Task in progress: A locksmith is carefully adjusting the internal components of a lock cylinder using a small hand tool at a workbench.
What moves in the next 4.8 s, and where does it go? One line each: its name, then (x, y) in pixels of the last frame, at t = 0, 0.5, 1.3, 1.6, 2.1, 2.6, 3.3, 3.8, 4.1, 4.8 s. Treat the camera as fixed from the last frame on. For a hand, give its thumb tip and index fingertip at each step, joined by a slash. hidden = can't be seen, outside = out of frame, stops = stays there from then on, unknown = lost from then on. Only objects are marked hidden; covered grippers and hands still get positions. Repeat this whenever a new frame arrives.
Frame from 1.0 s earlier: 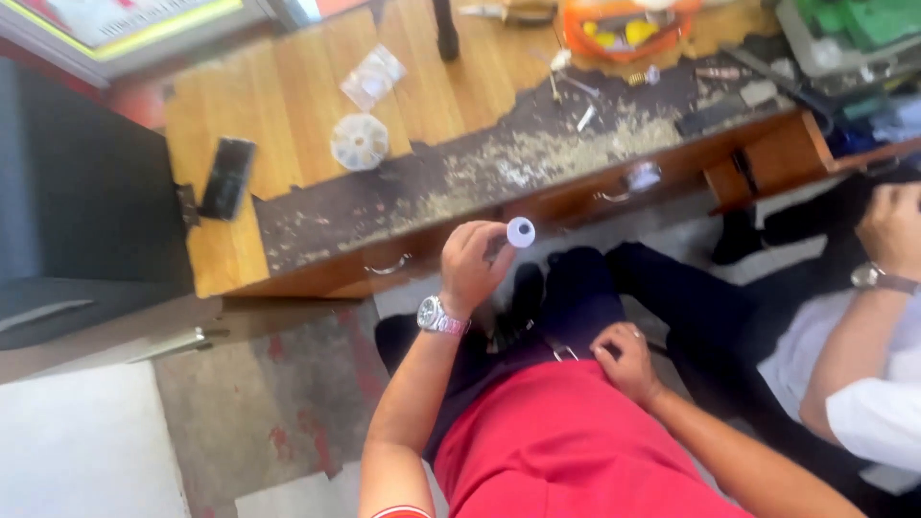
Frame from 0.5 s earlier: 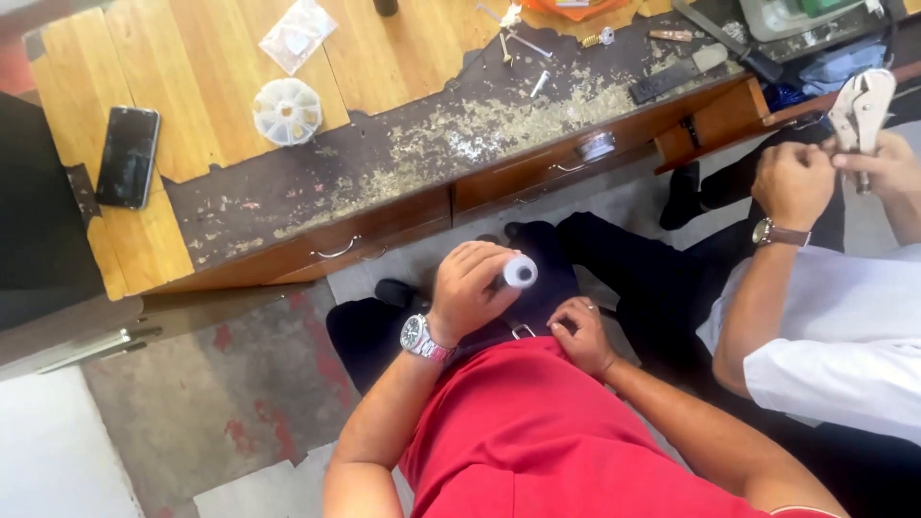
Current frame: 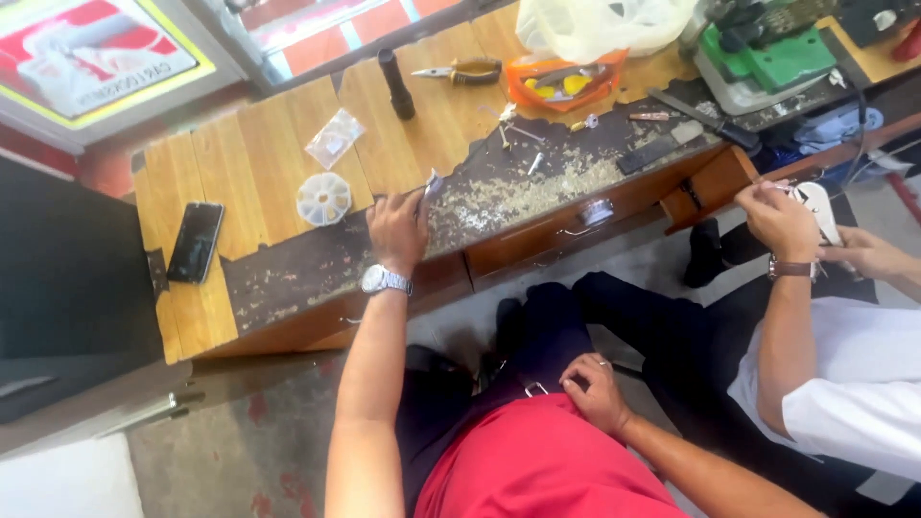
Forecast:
left hand: (425, 201)/(424, 192) (423, 212)/(421, 200) (427, 221)/(419, 205) (425, 222)/(416, 206) stops

